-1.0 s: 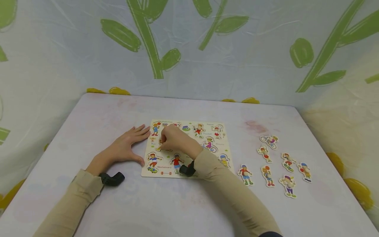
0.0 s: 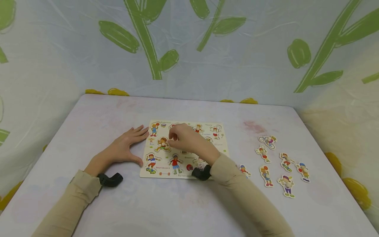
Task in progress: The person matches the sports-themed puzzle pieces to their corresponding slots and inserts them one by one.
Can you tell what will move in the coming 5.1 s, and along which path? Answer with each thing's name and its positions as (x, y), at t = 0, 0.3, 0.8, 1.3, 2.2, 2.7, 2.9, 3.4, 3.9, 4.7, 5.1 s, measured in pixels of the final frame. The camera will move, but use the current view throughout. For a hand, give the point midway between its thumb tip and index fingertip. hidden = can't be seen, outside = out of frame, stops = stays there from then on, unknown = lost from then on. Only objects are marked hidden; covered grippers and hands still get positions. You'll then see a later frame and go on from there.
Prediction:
roller skater puzzle piece: (243, 174) (243, 174) (243, 174) (243, 174) (244, 175) (243, 173) (241, 168) (224, 163) (202, 159) (176, 162) (174, 163)
right hand: (175, 142) (187, 144) (211, 151) (237, 161) (248, 175) (246, 174) (245, 170) (231, 164) (211, 160) (183, 163) (178, 165)

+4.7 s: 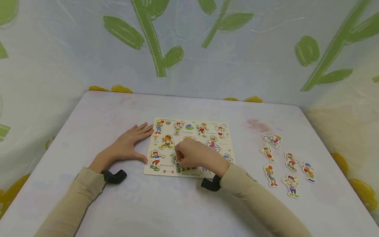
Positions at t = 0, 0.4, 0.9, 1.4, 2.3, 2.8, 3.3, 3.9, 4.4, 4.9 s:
right hand: (187, 162) (182, 163) (183, 164) (183, 165) (194, 164) (212, 165) (231, 160) (255, 152) (275, 145) (273, 152)

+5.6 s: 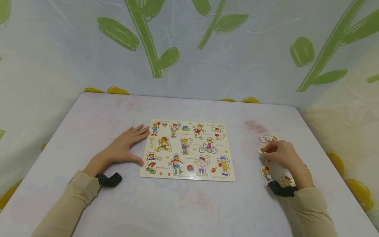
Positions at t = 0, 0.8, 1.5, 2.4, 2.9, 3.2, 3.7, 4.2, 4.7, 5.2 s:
tennis player puzzle piece: (264, 153) (256, 150) (240, 136) (218, 132) stops
right hand: (270, 155) (263, 151) (246, 137) (225, 131) (224, 133) (224, 133) (224, 134) (223, 133) (223, 132) (234, 126)

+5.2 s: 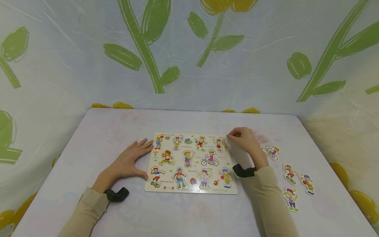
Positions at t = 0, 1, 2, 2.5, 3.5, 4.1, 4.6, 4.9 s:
cyclist puzzle piece: (271, 153) (271, 153) (270, 153) (269, 151) (247, 144) (222, 149) (210, 158) (210, 160)
right hand: (235, 137) (276, 141) (277, 152) (277, 150) (251, 143) (228, 148) (217, 156) (214, 158)

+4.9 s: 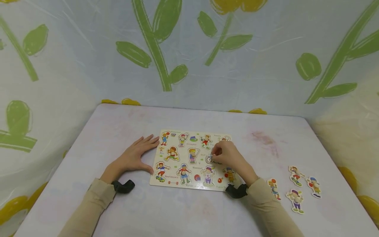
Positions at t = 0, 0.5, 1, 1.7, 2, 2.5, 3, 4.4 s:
right hand: (219, 157) (219, 158) (218, 158) (220, 156) (227, 154) (246, 156) (271, 171) (279, 191)

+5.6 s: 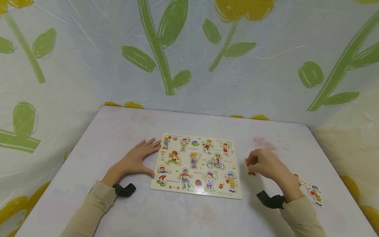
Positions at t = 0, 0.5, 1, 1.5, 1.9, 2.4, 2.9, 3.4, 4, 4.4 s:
basketball player puzzle piece: (251, 165) (235, 153) (216, 141) (195, 137) (179, 136) (167, 139) (167, 143) stops
right hand: (255, 168) (240, 154) (221, 143) (200, 136) (184, 135) (173, 137) (171, 141) (171, 141) (171, 140) (171, 137)

